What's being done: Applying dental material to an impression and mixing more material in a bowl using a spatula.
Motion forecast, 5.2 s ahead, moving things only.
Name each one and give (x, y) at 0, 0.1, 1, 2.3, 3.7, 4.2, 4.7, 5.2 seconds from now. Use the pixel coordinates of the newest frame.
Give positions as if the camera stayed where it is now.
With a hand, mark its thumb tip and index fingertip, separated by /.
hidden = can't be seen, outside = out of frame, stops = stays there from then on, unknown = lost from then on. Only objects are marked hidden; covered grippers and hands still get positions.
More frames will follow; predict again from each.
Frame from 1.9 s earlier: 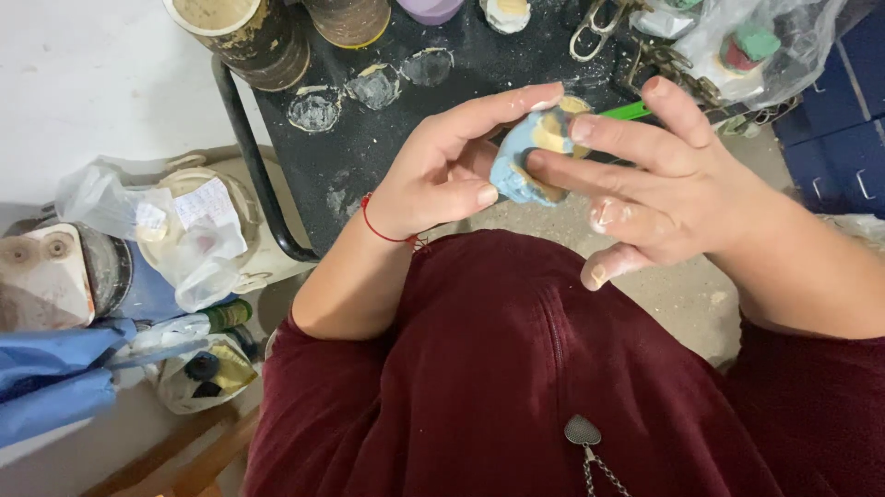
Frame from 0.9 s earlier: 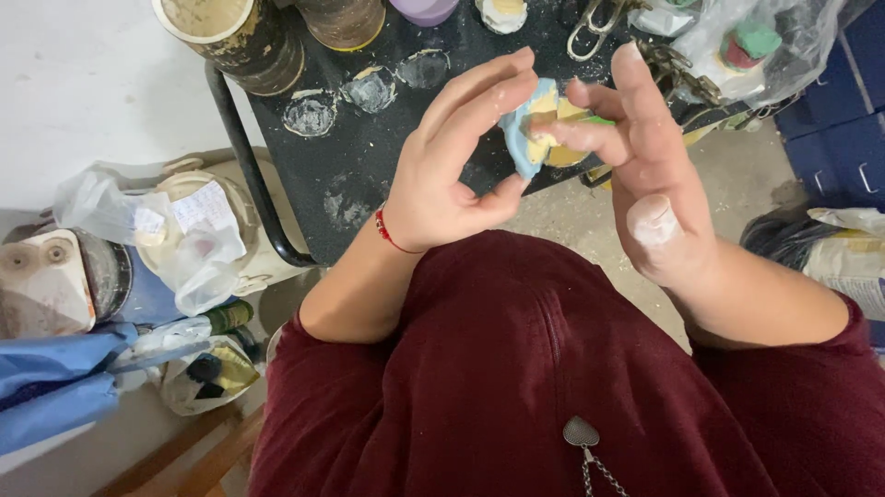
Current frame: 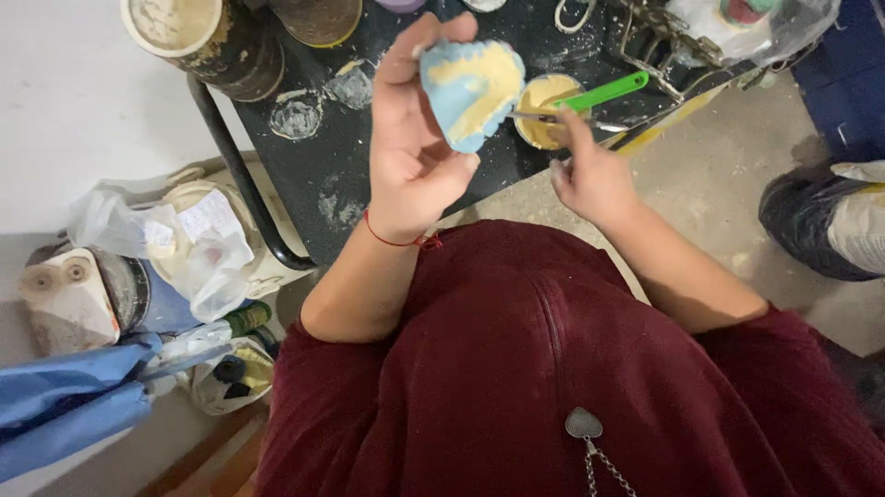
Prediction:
blue dental impression with yellow plaster: (470, 92) (482, 97) (491, 129) (509, 141) (511, 136) (511, 141) (504, 128) (479, 138)
left hand: (475, 149)/(427, 29) (480, 158)/(440, 32) (474, 193)/(454, 52) (480, 209)/(503, 63) (484, 203)/(504, 60) (486, 203)/(505, 64) (491, 186)/(497, 70) (464, 199)/(440, 86)
right hand: (558, 164)/(565, 109) (565, 161)/(550, 127) (617, 154)/(704, 100) (601, 275)/(637, 151) (596, 282)/(621, 158) (602, 322)/(735, 260) (548, 296)/(634, 229) (700, 76)/outside

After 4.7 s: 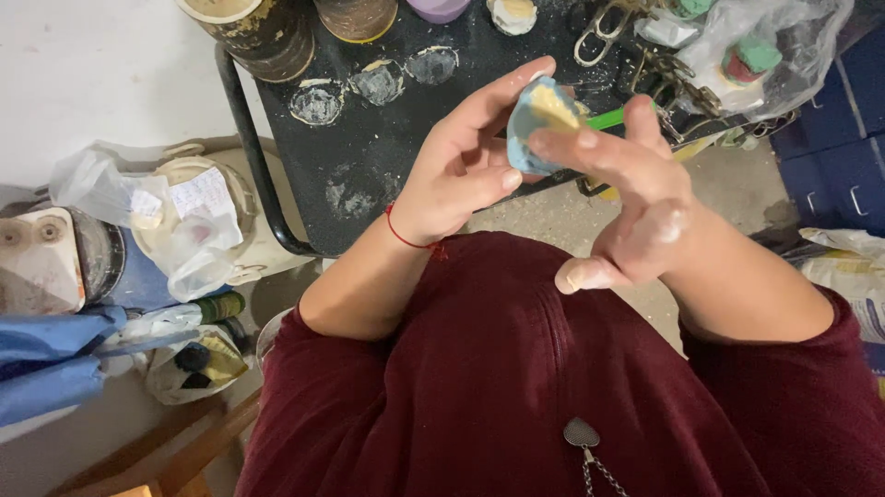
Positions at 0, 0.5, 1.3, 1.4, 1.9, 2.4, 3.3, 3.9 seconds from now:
blue dental impression with yellow plaster: (543, 123) (523, 127) (559, 154) (560, 158) (566, 150) (554, 126) (539, 109) (512, 112)
left hand: (526, 174)/(543, 70) (497, 184)/(497, 71) (527, 204)/(547, 97) (532, 201)/(550, 99) (543, 197)/(563, 96) (528, 178)/(550, 78) (523, 155)/(536, 71) (508, 152)/(481, 61)
right hand: (564, 286)/(673, 211) (715, 110)/(816, 35) (574, 171)/(578, 160) (573, 179)/(590, 182) (614, 285)/(734, 238) (592, 280)/(710, 166) (628, 290)/(701, 133) (568, 191)/(566, 141)

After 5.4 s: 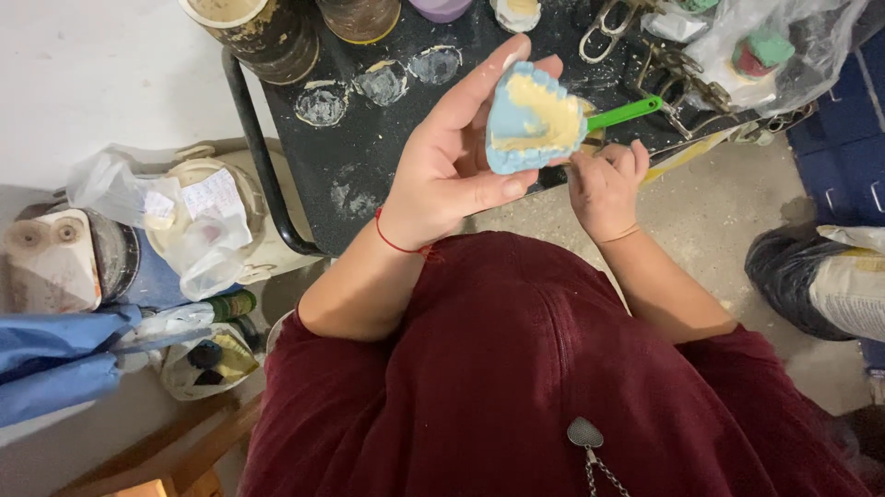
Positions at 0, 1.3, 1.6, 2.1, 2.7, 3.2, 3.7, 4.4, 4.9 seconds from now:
blue dental impression with yellow plaster: (534, 120) (535, 196) (526, 194) (502, 161) (513, 143) (523, 141) (515, 144) (501, 127) (512, 130)
left hand: (528, 185)/(518, 47) (506, 205)/(581, 147) (489, 197)/(566, 146) (451, 140)/(539, 126) (460, 121)/(564, 117) (475, 131)/(575, 119) (467, 128)/(564, 121) (443, 89)/(562, 94) (457, 87)/(579, 109)
right hand: (568, 158)/(574, 154) (598, 297)/(635, 224) (710, 203)/(756, 114) (577, 170)/(576, 136) (583, 166)/(590, 139) (583, 283)/(645, 174) (571, 248)/(587, 168) (580, 187)/(587, 141) (578, 163)/(579, 146)

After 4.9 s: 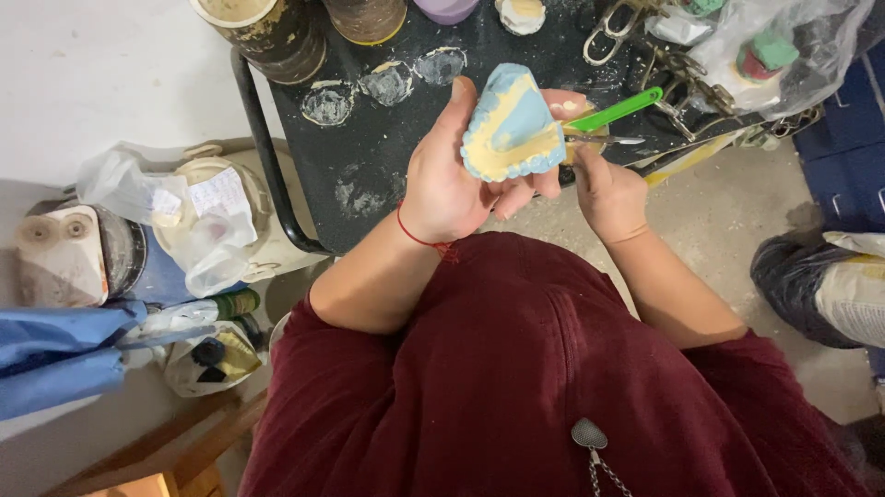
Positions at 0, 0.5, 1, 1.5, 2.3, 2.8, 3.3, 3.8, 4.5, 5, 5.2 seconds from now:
blue dental impression with yellow plaster: (512, 126) (537, 146) (522, 132) (506, 135) (516, 118) (524, 136) (546, 117) (522, 98) (510, 106) (518, 114) (513, 119)
left hand: (457, 82)/(578, 105) (501, 85)/(550, 182) (486, 72)/(559, 145) (462, 71)/(565, 141) (464, 147)/(518, 53) (464, 150)/(525, 88) (497, 149)/(542, 73) (476, 134)/(512, 57) (462, 117)/(507, 70) (473, 126)/(513, 74) (468, 137)/(507, 80)
right hand: (580, 163)/(581, 146) (601, 197)/(653, 148) (602, 205)/(638, 145) (576, 180)/(582, 145) (648, 144)/(664, 126) (677, 165)/(699, 148) (553, 238)/(600, 132) (813, 163)/(875, 30) (573, 181)/(585, 149) (582, 168)/(572, 158) (582, 165)/(577, 156)

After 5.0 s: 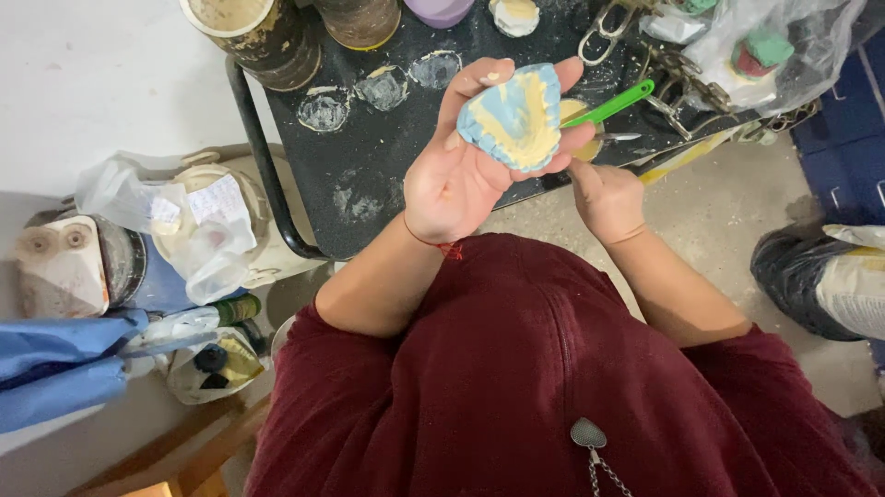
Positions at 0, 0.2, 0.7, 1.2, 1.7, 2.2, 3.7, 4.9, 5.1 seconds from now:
blue dental impression with yellow plaster: (513, 119) (508, 124) (529, 127) (528, 110) (520, 126) (557, 153) (566, 136) (548, 164) (544, 167)
left hand: (469, 132)/(508, 79) (463, 143)/(501, 85) (481, 145)/(518, 88) (487, 142)/(517, 72) (477, 135)/(519, 85) (490, 141)/(571, 92) (520, 113)/(580, 82) (477, 145)/(565, 106) (472, 149)/(563, 111)
right hand: (580, 167)/(569, 157) (579, 164)/(574, 155) (594, 256)/(647, 152) (563, 269)/(579, 131) (645, 165)/(679, 127) (586, 191)/(567, 189) (600, 279)/(709, 252) (579, 174)/(590, 186) (583, 172)/(593, 181)

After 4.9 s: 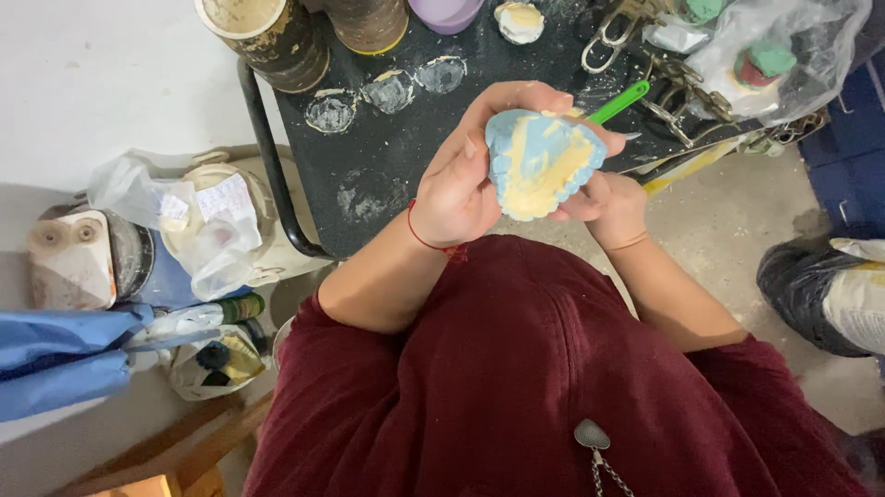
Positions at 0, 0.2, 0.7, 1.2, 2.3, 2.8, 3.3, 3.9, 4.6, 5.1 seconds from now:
blue dental impression with yellow plaster: (542, 162) (538, 165) (539, 133) (537, 131) (526, 140) (537, 147) (551, 143) (547, 139) (529, 135) (526, 149)
left hand: (473, 142)/(559, 106) (468, 145)/(557, 111) (491, 163)/(531, 94) (501, 175)/(521, 116) (467, 153)/(516, 103) (480, 144)/(543, 94) (504, 131)/(573, 93) (502, 119)/(570, 96) (475, 100)/(559, 94) (489, 78)/(579, 114)
right hand: (581, 181)/(592, 193) (585, 178)/(595, 188) (603, 232)/(667, 200) (552, 267)/(611, 192) (584, 172)/(580, 168) (611, 185)/(649, 154) (612, 266)/(631, 190) (669, 249)/(685, 203) (725, 207)/(821, 180) (584, 200)/(581, 161)

